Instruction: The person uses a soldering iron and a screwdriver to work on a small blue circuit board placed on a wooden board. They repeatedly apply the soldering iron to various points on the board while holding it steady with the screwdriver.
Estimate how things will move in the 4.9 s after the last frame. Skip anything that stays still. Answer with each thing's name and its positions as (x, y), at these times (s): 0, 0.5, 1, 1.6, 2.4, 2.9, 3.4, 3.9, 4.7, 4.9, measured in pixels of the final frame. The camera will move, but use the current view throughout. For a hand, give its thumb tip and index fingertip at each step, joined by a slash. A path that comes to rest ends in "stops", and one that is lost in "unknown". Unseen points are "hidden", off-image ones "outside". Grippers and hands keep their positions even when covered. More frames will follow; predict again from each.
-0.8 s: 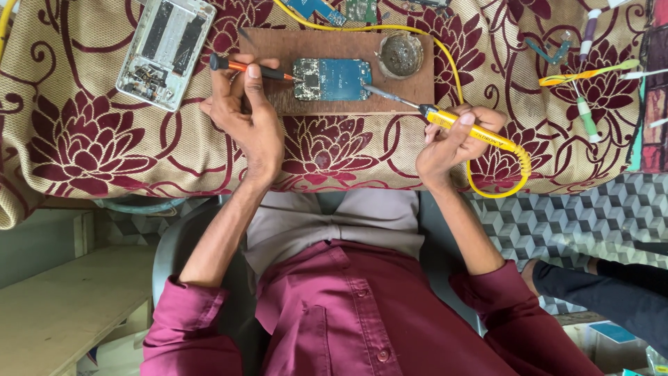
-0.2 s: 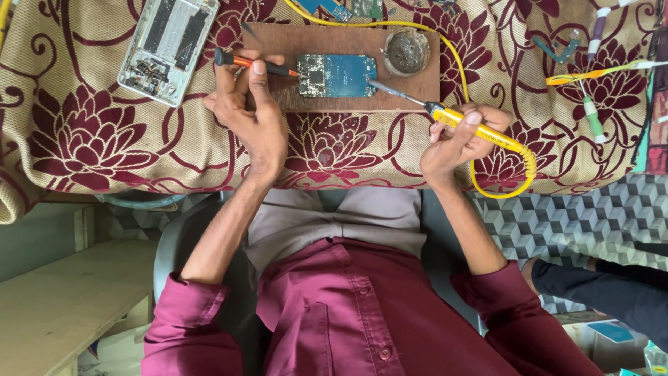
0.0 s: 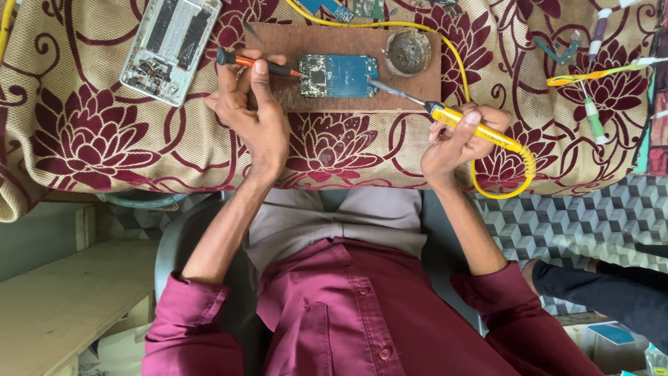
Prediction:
yellow soldering iron: (455, 119) (454, 121) (456, 119) (455, 121) (455, 121) (467, 109) (431, 119) (410, 130) stops
right hand: (474, 115)/(473, 115) (469, 116)/(468, 117) (476, 116)/(472, 116) (471, 116)/(469, 118) (470, 119)/(469, 121) (503, 103)/(484, 104) (440, 133)/(442, 116) (414, 145)/(417, 124) (417, 138)/(417, 119) (415, 138)/(414, 119)

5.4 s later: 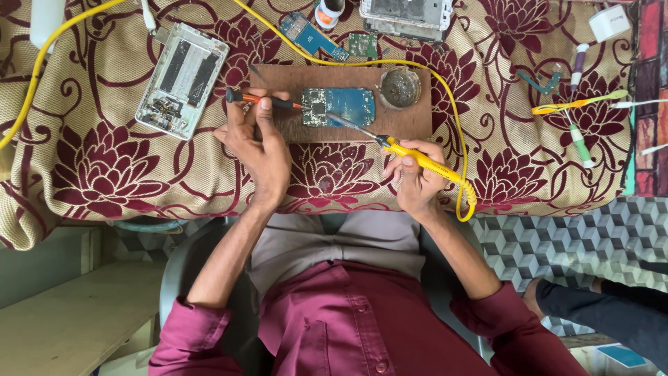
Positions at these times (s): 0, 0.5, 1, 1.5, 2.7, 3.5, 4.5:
yellow soldering iron: (404, 153) (415, 123) (417, 89) (421, 96) (394, 143) (388, 144) (384, 144)
right hand: (408, 158)/(408, 144) (423, 115)/(414, 122) (411, 74)/(413, 97) (414, 80)/(413, 102) (396, 144)/(401, 136) (389, 147)/(393, 137) (384, 147)/(391, 136)

